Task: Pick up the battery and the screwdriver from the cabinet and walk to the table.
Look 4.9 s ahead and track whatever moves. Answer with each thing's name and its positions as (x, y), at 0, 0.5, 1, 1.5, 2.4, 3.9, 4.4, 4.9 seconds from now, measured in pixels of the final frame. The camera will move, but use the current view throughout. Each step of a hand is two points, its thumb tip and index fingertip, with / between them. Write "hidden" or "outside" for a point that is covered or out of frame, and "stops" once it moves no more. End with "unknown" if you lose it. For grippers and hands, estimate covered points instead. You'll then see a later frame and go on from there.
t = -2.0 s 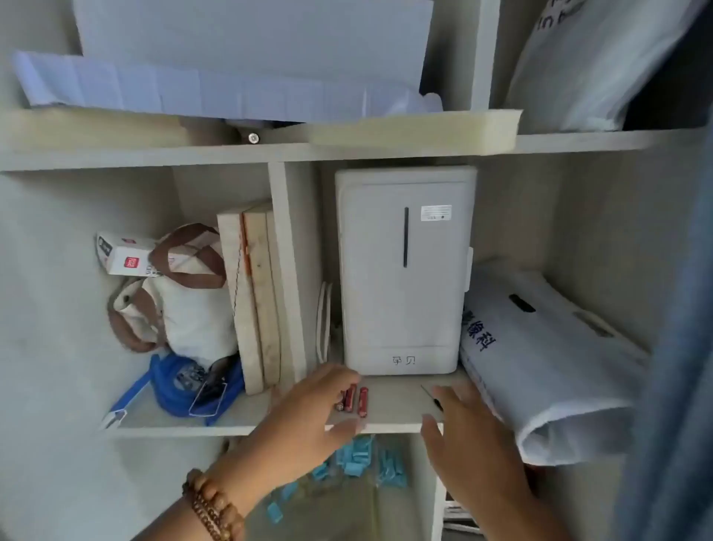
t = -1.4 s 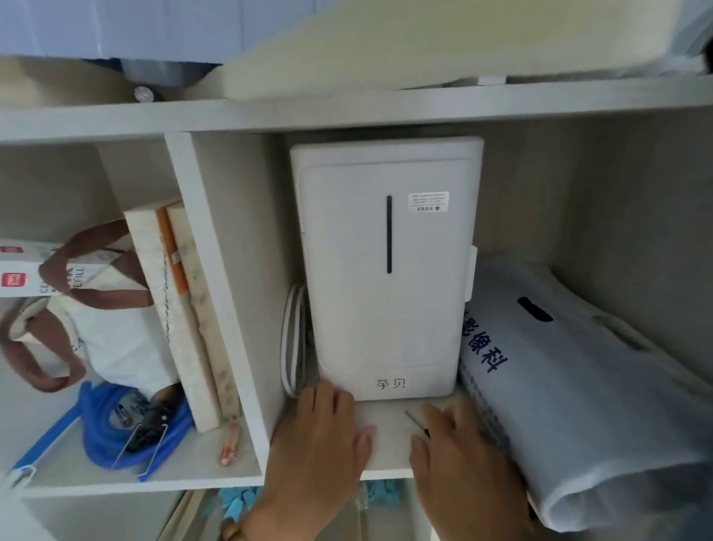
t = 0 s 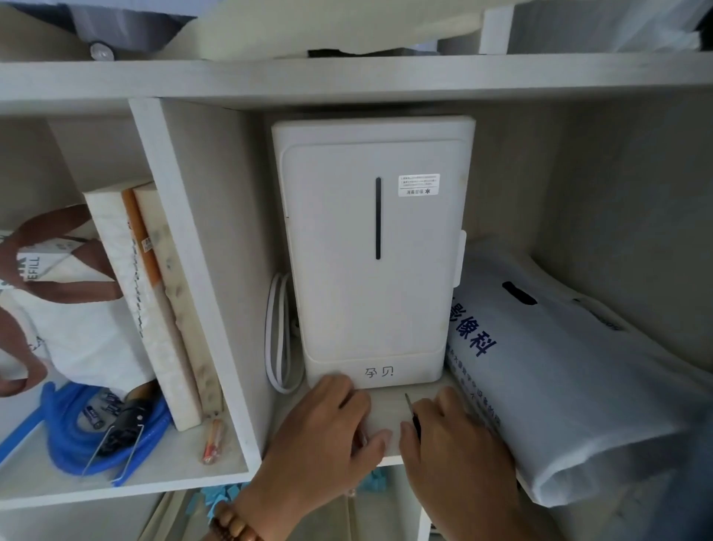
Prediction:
bunch of three red and blue batteries: (358, 440) (356, 451) (291, 512) outside hidden hidden outside outside
small black screwdriver: (414, 418) (402, 418) (365, 454) outside hidden outside outside outside
left hand: (388, 431)/(360, 425) (376, 447)/(351, 435) (322, 505)/(292, 486) outside unknown
right hand: (411, 422)/(428, 442) (402, 445)/(420, 445) (342, 465)/(351, 463) outside unknown

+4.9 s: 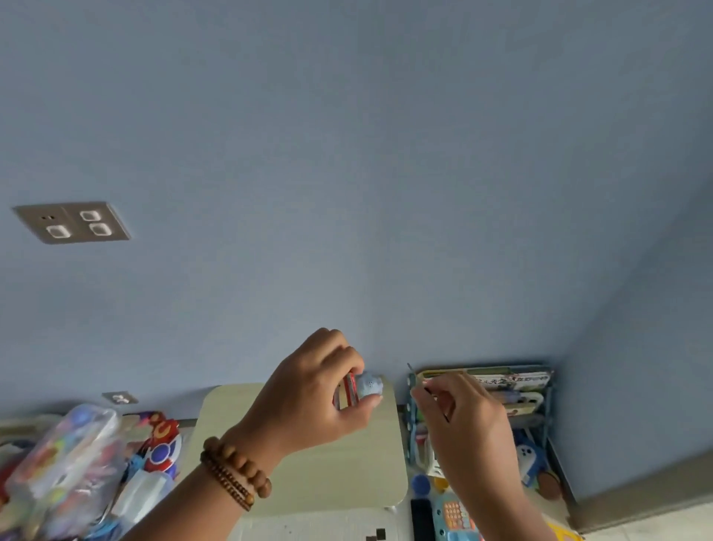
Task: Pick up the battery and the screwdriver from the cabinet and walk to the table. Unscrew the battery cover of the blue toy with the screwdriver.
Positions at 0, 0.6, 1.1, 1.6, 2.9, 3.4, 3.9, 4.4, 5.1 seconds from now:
bunch of three red and blue batteries: (346, 390) (329, 426) (329, 462) (335, 452) (330, 466) (328, 467) (334, 464) (327, 464) (324, 461)
small black screwdriver: (424, 388) (386, 424) (375, 447) stops
left hand: (374, 391)/(351, 376) (346, 429)/(332, 415) (341, 465)/(331, 455) (345, 455)/(336, 446) (343, 475)/(336, 459) (331, 486)/(335, 445) (342, 478)/(344, 462) (334, 482)/(337, 462) (333, 484)/(339, 456)
right hand: (417, 394)/(425, 402) (375, 429)/(380, 432) (365, 459)/(371, 461) (367, 451)/(371, 452) (365, 449)/(370, 453) (365, 450)/(370, 454) (366, 450)/(370, 453) (365, 452)/(370, 458) (362, 449)/(370, 450)

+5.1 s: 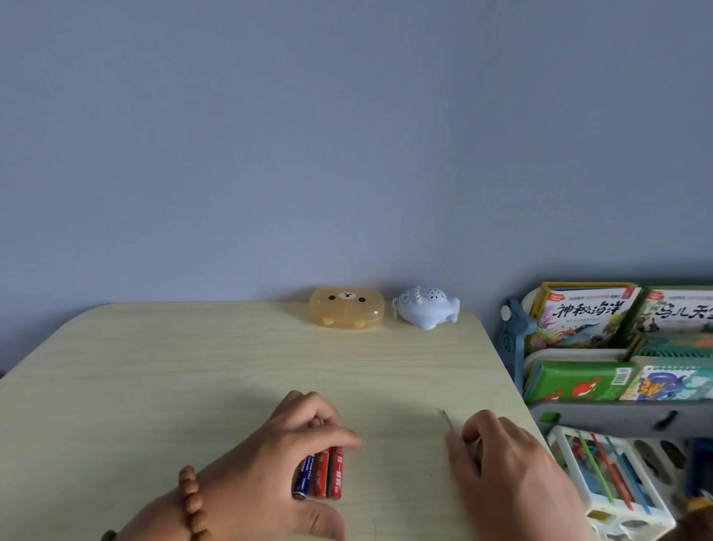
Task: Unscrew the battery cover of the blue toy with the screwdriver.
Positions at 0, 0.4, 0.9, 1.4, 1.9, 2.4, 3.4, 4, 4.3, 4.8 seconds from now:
small black screwdriver: (456, 432) (454, 430) (469, 453) (469, 453) (469, 453) (469, 453) (474, 448) (505, 390) (505, 412) (495, 423)
blue airplane toy: (426, 307) (426, 307) (426, 307) (420, 339) (412, 426) (412, 443) (406, 441) (411, 451) stops
left hand: (351, 533)/(369, 440) (355, 322)/(345, 277) (358, 321)/(357, 285) (387, 365)/(390, 293) (406, 464)/(415, 381) (415, 499)/(405, 390) (410, 482)/(408, 400) (416, 492)/(410, 406) (416, 493)/(412, 409) (418, 496)/(414, 411)
right hand: (440, 421)/(459, 431) (442, 446)/(468, 455) (434, 326)/(438, 282) (424, 363)/(412, 311) (436, 465)/(408, 391) (428, 488)/(424, 401) (477, 403)/(478, 432) (525, 418)/(515, 410) (517, 429)/(505, 434) (507, 443)/(495, 448)

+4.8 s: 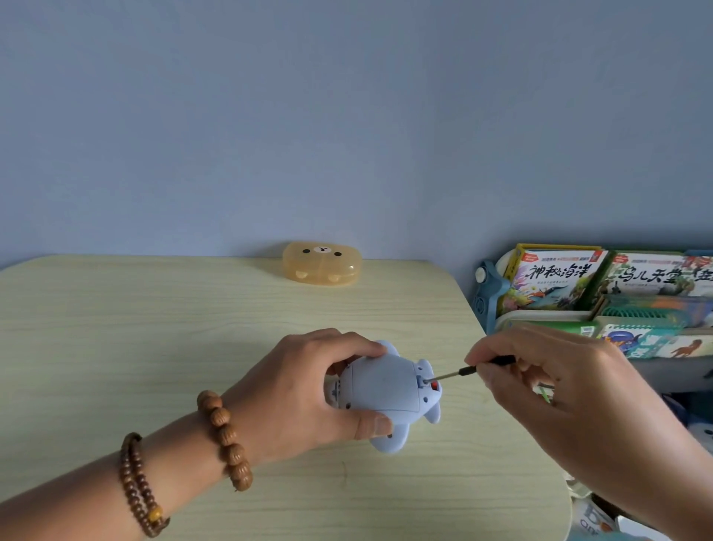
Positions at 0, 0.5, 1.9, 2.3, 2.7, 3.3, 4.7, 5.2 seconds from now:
small black screwdriver: (469, 370) (437, 371) (460, 360) (443, 384) (465, 366) hidden (453, 386) hidden
blue airplane toy: (387, 395) (391, 393) (396, 398) (398, 400) (397, 399) (398, 398) (397, 399) (408, 398)
blue battery cover: (384, 386) (390, 384) (395, 390) (397, 392) (396, 391) (397, 390) (395, 392) (402, 373)
left hand: (391, 433)/(389, 354) (394, 428)/(401, 352) (403, 435)/(401, 359) (402, 438)/(404, 359) (403, 435)/(404, 358) (404, 434)/(404, 356) (403, 435)/(401, 350) (438, 397)/(415, 350)
right hand: (484, 377)/(473, 379) (409, 342)/(457, 350) (428, 386)/(428, 350) (422, 369)/(468, 357) (445, 374)/(446, 361) (428, 374)/(451, 361) (463, 391)/(464, 376) (402, 432)/(404, 364)

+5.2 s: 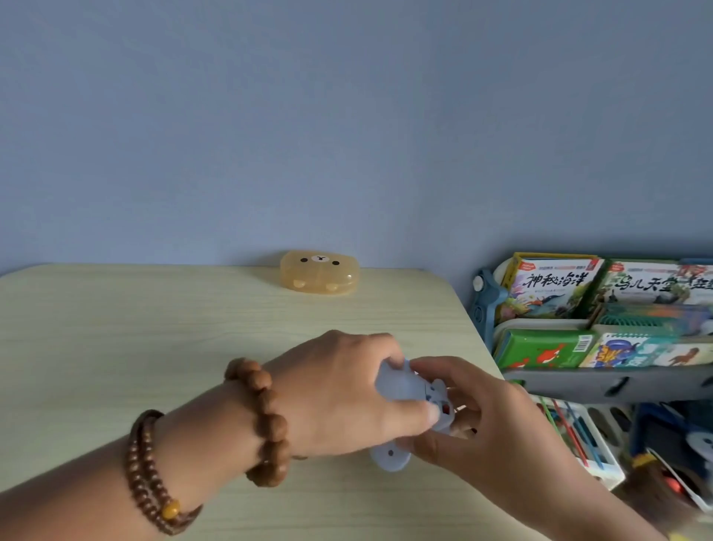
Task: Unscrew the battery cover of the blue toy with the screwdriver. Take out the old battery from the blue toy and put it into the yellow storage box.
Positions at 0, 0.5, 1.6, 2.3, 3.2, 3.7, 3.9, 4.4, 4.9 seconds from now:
blue airplane toy: (408, 411) (455, 399) hidden (419, 401) (395, 403) stops
blue battery cover: (401, 385) hidden hidden (422, 392) (315, 317) (155, 363) (149, 389) (151, 396) (151, 381)
left hand: (437, 410)/(414, 361) (437, 388)/(408, 345) (441, 374)/(407, 351) (459, 401)/(400, 363) (297, 241)/(335, 304) (190, 386)/(175, 335) (175, 414)/(187, 351) (152, 439)/(178, 358) (299, 404)/(300, 323)
right hand: (402, 447)/(404, 376) (415, 446)/(411, 400) (415, 446)/(417, 400) (413, 446)/(395, 371) stops

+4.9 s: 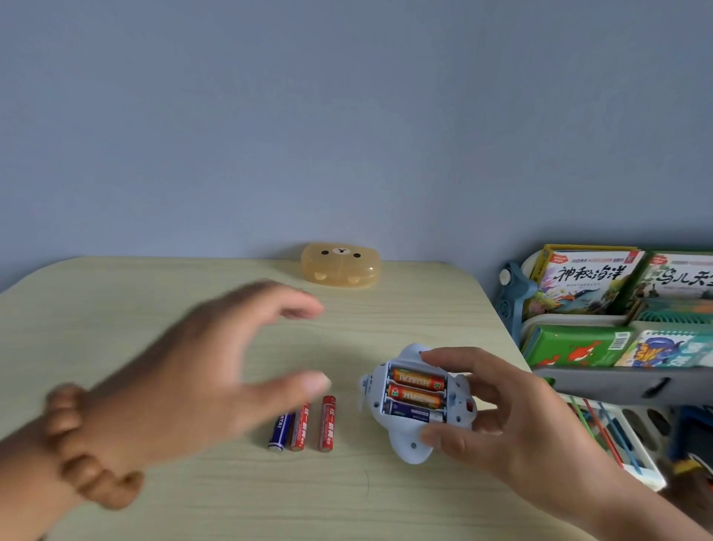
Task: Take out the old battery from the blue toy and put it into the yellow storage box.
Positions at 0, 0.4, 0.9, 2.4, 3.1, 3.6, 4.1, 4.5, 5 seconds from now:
blue airplane toy: (418, 399) (415, 408) (411, 415) (410, 416) (410, 416) (410, 416) (410, 416) (422, 413) (432, 418)
yellow bear storage box: (340, 264) (340, 264) (340, 264) (364, 306) (379, 328) (380, 333) (381, 314) stops
left hand: (326, 396)/(325, 315) (438, 469)/(432, 348) (418, 463)/(418, 362) (358, 342)/(340, 258) (347, 359)/(347, 352) (346, 369)/(341, 353) (402, 401)/(389, 363) (446, 390)/(419, 363) (447, 377)/(431, 358)
right hand: (426, 442)/(425, 365) (422, 443)/(415, 356) (350, 270)/(346, 235) (387, 253)/(372, 255) (381, 270)/(378, 278) (378, 284)/(381, 284) (445, 448)/(420, 342) (434, 468)/(419, 366) (433, 464)/(420, 362)

